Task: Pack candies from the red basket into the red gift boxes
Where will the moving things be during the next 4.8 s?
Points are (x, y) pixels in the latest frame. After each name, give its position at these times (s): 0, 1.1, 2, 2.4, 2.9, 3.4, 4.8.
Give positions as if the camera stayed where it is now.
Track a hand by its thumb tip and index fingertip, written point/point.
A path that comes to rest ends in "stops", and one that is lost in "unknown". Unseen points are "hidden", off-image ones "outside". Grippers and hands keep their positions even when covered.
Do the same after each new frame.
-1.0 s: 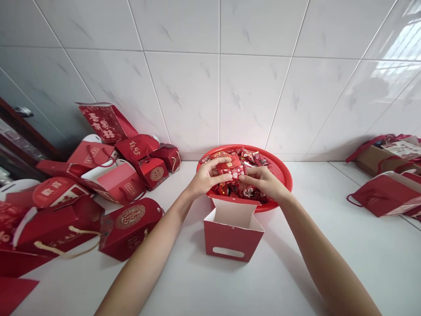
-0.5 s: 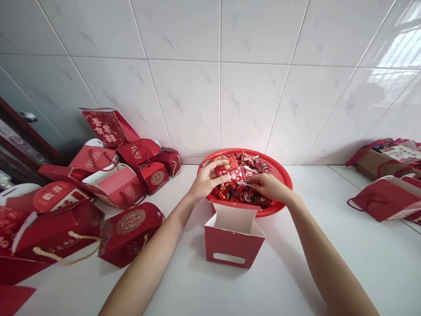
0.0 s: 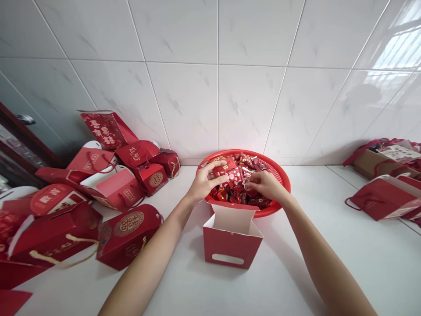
right hand: (247, 185)/(253, 189) (240, 179)/(241, 176) (262, 193)/(260, 188) (254, 187)/(267, 192) (254, 171)/(261, 179) (266, 169)/(261, 169) (262, 187)/(261, 187)

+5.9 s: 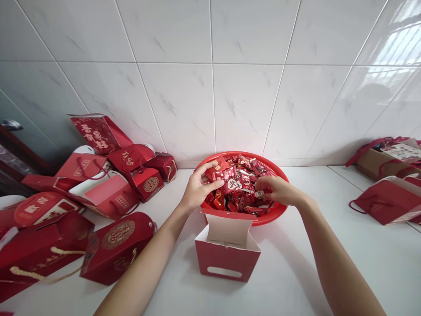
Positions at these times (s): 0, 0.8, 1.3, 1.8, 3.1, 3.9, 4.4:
white and red CANDY packet: hidden hidden hidden hidden (259, 198) (258, 200) (261, 179)
right hand: (265, 196)/(257, 193) (255, 175)/(255, 167) (254, 178)/(253, 172) (265, 185)/(255, 183) (260, 194)/(256, 195) (262, 207)/(260, 202) (254, 185)/(253, 181)

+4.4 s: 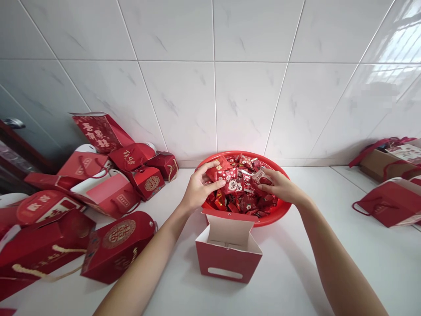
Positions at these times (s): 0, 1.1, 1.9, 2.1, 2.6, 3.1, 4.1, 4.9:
white and red CANDY packet: (262, 179) (269, 172) (275, 171) (276, 171) (266, 177) (256, 180) (272, 172) (269, 177)
right hand: (255, 185)/(254, 181) (253, 172)/(254, 171) (255, 164)/(260, 167) (257, 162)/(262, 169) (252, 163)/(254, 169) (238, 171)/(240, 177) (254, 167)/(258, 172) (262, 165)/(261, 172)

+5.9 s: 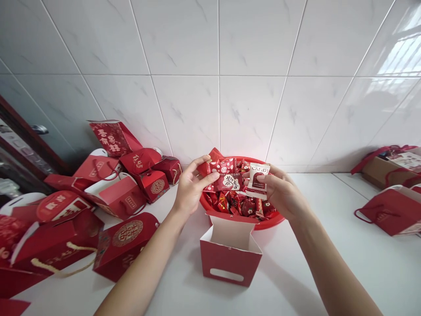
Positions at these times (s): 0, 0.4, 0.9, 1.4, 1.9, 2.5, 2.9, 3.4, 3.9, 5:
bunch of red candy packets: (221, 173) (222, 172) (218, 170) (217, 197) (227, 216) (227, 219) (228, 229) (226, 240) (222, 253) (216, 254)
white and red CANDY packet: (258, 180) (258, 181) (260, 184) (261, 183) (269, 179) (271, 180) (266, 195) (260, 201) (252, 200) (242, 183)
left hand: (220, 173)/(210, 158) (221, 173)/(210, 156) (217, 175)/(204, 153) (212, 213)/(218, 187) (223, 227)/(239, 215) (224, 227)/(239, 221) (213, 236)/(240, 241) (207, 243)/(233, 256) (213, 256)/(228, 266) (242, 197)/(247, 203)
right hand: (256, 177)/(253, 169) (257, 177)/(253, 169) (257, 178)/(250, 169) (258, 177)/(254, 171) (269, 165)/(262, 170) (272, 165)/(265, 171) (252, 213)/(252, 201) (256, 211)/(264, 213) (241, 207)/(250, 210) (254, 176)/(253, 186)

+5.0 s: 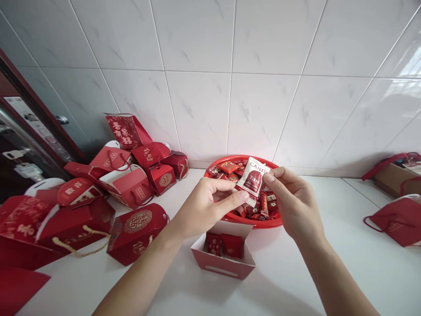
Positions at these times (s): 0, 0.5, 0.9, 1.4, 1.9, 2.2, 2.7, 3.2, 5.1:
red gift box with window: (224, 250) (224, 250) (224, 250) (224, 250) (224, 250) (224, 250) (224, 250) (224, 250) (233, 258)
bunch of red candy packets: (224, 245) (224, 245) (224, 245) (224, 245) (224, 245) (224, 245) (224, 245) (224, 245) (218, 264)
white and red CANDY packet: (253, 180) (252, 182) (253, 182) (253, 183) (254, 183) (251, 187) (248, 189) (246, 191) (234, 255)
left hand: (252, 193)/(256, 200) (244, 186)/(246, 201) (245, 188)/(244, 204) (245, 188)/(245, 207) (244, 189)/(238, 208) (249, 191)/(255, 192) (245, 189)/(244, 202) (245, 189)/(242, 205) (215, 263)/(225, 251)
right hand: (265, 173)/(263, 183) (264, 173)/(262, 182) (264, 173)/(263, 182) (264, 173)/(265, 184) (265, 173)/(265, 184) (262, 177)/(261, 187) (259, 179)/(259, 191) (256, 181)/(258, 192) unknown

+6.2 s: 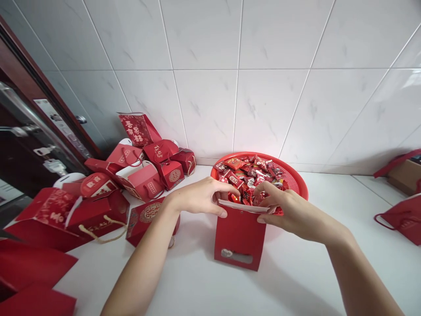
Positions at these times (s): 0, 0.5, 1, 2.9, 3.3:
red gift box with window: (239, 234) (239, 234) (238, 235) hidden outside
left hand: (224, 215)/(241, 196) (226, 210)/(238, 207) (228, 212)/(228, 203) (233, 207)/(237, 191) (233, 204)/(236, 191)
right hand: (260, 215)/(259, 205) (259, 213)/(252, 210) (254, 220)/(250, 218) unknown

